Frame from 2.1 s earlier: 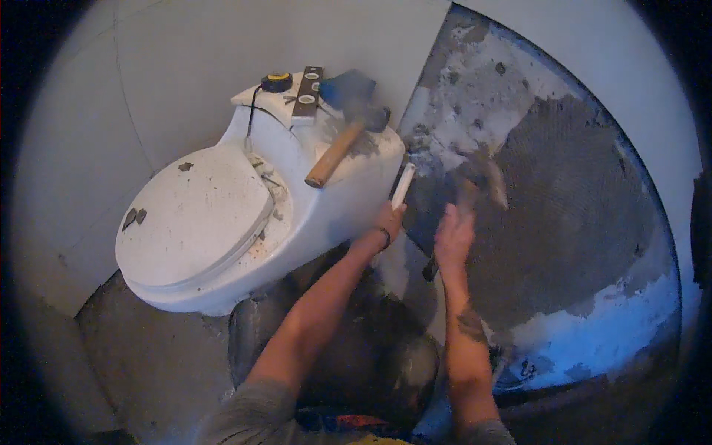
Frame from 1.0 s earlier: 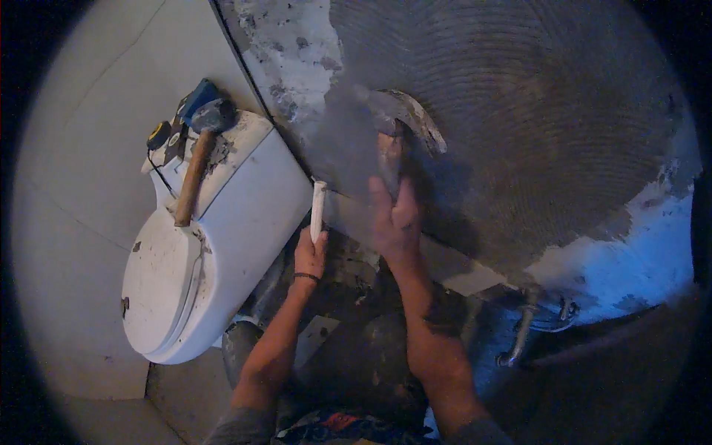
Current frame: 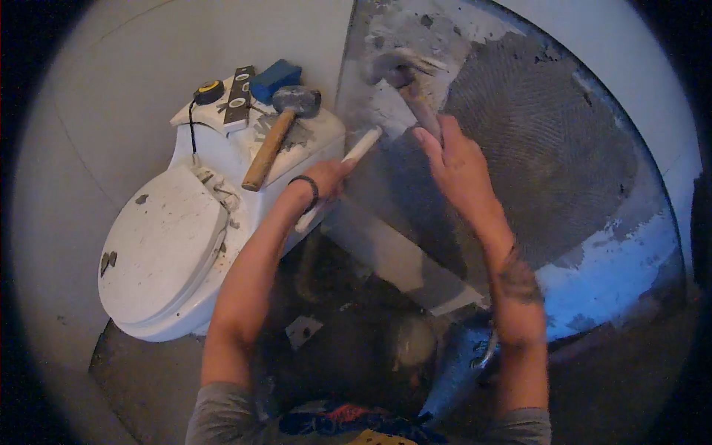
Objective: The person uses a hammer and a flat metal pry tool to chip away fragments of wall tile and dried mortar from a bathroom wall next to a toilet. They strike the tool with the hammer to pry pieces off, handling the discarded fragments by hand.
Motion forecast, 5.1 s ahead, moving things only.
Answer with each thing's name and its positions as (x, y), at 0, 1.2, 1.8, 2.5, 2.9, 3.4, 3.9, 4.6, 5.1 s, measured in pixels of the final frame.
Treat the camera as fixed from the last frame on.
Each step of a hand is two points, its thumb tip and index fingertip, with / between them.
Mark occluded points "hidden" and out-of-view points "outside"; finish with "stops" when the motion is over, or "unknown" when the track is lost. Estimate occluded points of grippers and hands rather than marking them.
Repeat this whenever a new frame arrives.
claw hammer with wooden handle: (424, 112) (455, 213) (422, 197) (442, 212) (450, 228) (411, 204) (439, 209) (433, 208) (398, 199)
long white pry tool: (343, 170) (371, 198) (367, 196) (370, 207) (367, 202) (371, 199) (359, 198) (354, 201) (349, 202)
left hand: (354, 158)/(347, 174) (374, 205)/(367, 205) (371, 202)/(362, 201) (372, 218)/(362, 211) (368, 210)/(362, 209) (376, 210)/(369, 212) (365, 202)/(357, 204) (360, 199)/(350, 206) (357, 197)/(345, 201)
right hand: (427, 128)/(438, 126) (441, 216)/(437, 213) (413, 210)/(420, 210) (427, 219)/(429, 223) (427, 228)/(430, 223) (404, 213)/(415, 210) (420, 207)/(424, 198) (415, 206)/(417, 194) (389, 213)/(399, 195)

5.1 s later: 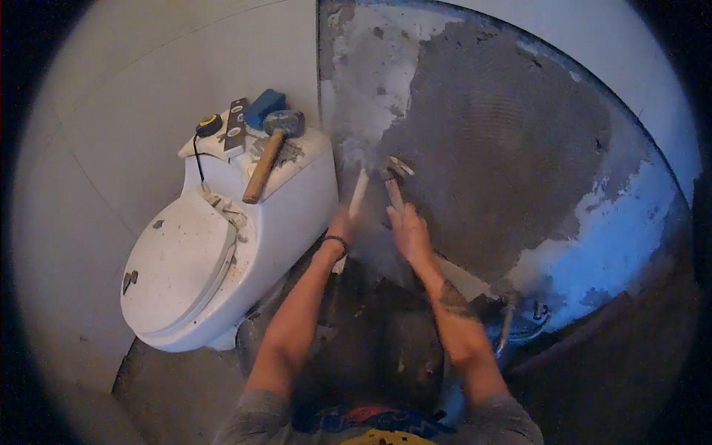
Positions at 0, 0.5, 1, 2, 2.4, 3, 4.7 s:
claw hammer with wooden handle: (396, 199) (408, 204) (432, 213) (428, 194) (394, 191) (434, 205) (455, 223)
long white pry tool: (355, 209) (363, 210) (365, 215) (372, 196) (361, 199) (371, 208) (376, 206)
left hand: (361, 203)/(351, 209) (372, 210)/(361, 214) (367, 223)/(361, 219) (376, 201)/(372, 208) (364, 201)/(360, 210) (372, 215)/(366, 210) (378, 212)/(375, 209)
right hand: (389, 213)/(397, 196) (398, 214)/(404, 205) (423, 229)/(423, 231) (413, 199)/(428, 194) (387, 202)/(398, 199) (424, 211)/(426, 221) (443, 243)/(435, 236)

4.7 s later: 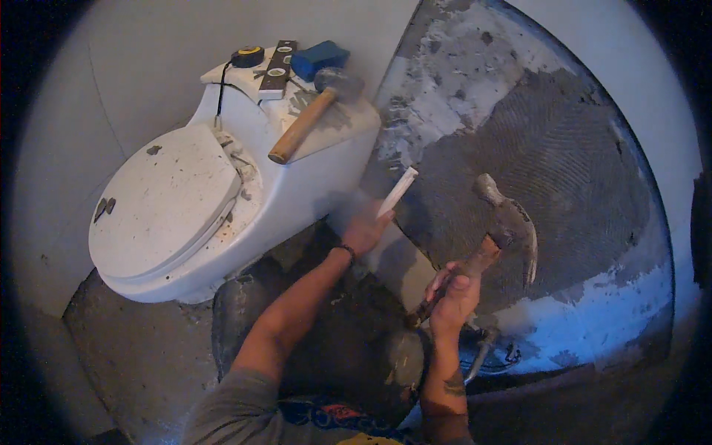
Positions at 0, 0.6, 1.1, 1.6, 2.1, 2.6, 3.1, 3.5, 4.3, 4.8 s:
claw hammer with wooden handle: (481, 258) (427, 217) (456, 229) (446, 229) (449, 185) (468, 204) (484, 210) (488, 173) (425, 158) (440, 144)
long white pry tool: (388, 204) (374, 200) (378, 216) (365, 192) (358, 188) (351, 186) (365, 191) (351, 190) (365, 183) (356, 184)
left hand: (390, 211)/(386, 205) (374, 204)/(371, 204) (361, 223)/(353, 215) (368, 202)/(371, 202) (356, 179)/(351, 186) (360, 177)/(351, 192) (371, 184)/(364, 195) (351, 193)/(358, 194) (366, 184)/(361, 193) (358, 180)/(355, 192)
right hand: (466, 276)/(452, 262) (413, 228)/(423, 218) (424, 234)/(424, 235) (435, 239)/(436, 241) (489, 140)/(469, 127) (504, 169)/(487, 153) (520, 182)/(503, 164) (481, 186)/(471, 185) (430, 178)/(442, 168) (442, 165)/(455, 150)

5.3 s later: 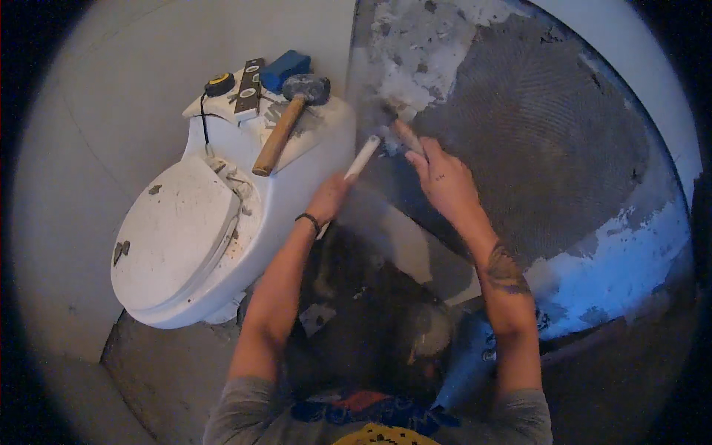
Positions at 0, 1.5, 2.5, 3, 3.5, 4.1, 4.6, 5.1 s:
claw hammer with wooden handle: (411, 140) (449, 212) (436, 199) (440, 202) (449, 191) (410, 183) (421, 184) (392, 192)
long white pry tool: (350, 177) (368, 188) (369, 188) (365, 185) (368, 184) (365, 184) (373, 181) (349, 206)
left hand: (353, 173)/(347, 185) (364, 197)/(360, 192) (369, 200)/(361, 194) (365, 193)/(359, 193) (371, 189)/(362, 192) (372, 190)/(363, 189) (375, 189)/(366, 193) (359, 211)/(350, 214)
right hand: (414, 153)/(426, 142) (431, 210)/(441, 196) (424, 204)/(431, 207) (426, 208)/(432, 200) (424, 194)/(427, 192) (405, 191)/(412, 181) (408, 194)/(417, 189) (396, 206)/(404, 197)

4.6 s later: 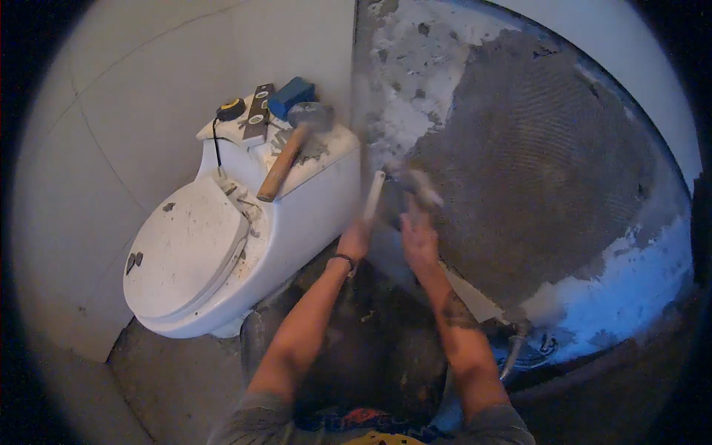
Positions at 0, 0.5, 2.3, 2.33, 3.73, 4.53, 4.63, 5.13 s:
claw hammer with wooden handle: (414, 211) (387, 220) (427, 217) (426, 213) (446, 222) (411, 234) (408, 234) (407, 245)
long white pry tool: (369, 209) (347, 234) (353, 212) (349, 211) (350, 248) (364, 225) (365, 226) (356, 230)
left hand: (371, 217)/(363, 222) (357, 239)/(349, 241) (350, 208)/(351, 220) (348, 207)/(347, 218) (350, 252)/(343, 257) (365, 235)/(359, 233) (366, 238)/(361, 236) (355, 237)/(355, 234)
right hand: (401, 222)/(411, 217) (391, 234)/(399, 224) (422, 236)/(425, 233) (420, 232)/(424, 230) (431, 235)/(438, 222) (404, 245)/(414, 242) (403, 243)/(413, 241) (395, 243)/(407, 236)

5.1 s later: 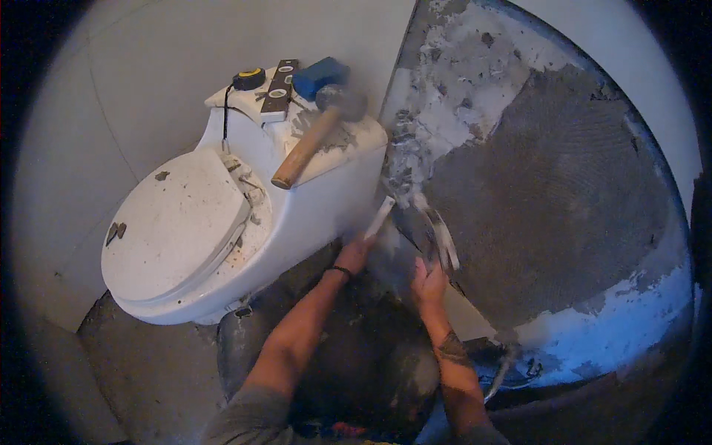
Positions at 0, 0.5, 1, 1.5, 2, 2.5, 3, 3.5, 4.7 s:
claw hammer with wooden handle: (429, 255) (404, 233) (442, 250) (439, 255) (410, 237) (423, 253) (425, 249) (416, 235) (423, 254)
long white pry tool: (373, 228) (360, 225) (381, 250) (367, 228) (367, 229) (381, 228) (369, 230) stops
left hand: (372, 235)/(370, 232) (359, 233)/(354, 236) (378, 254)/(368, 251) (371, 233)/(362, 233) (370, 236)/(363, 237) (383, 236)/(377, 233) (372, 230)/(366, 231) (370, 223)/(361, 227) (369, 235)/(363, 236)
right hand: (418, 251)/(431, 246) (400, 252)/(405, 246) (433, 256)/(436, 256) (433, 265)/(438, 255) (405, 252)/(414, 249) (408, 263)/(419, 249) (418, 250)/(425, 241) (410, 245)/(415, 248) (414, 258)/(421, 242)

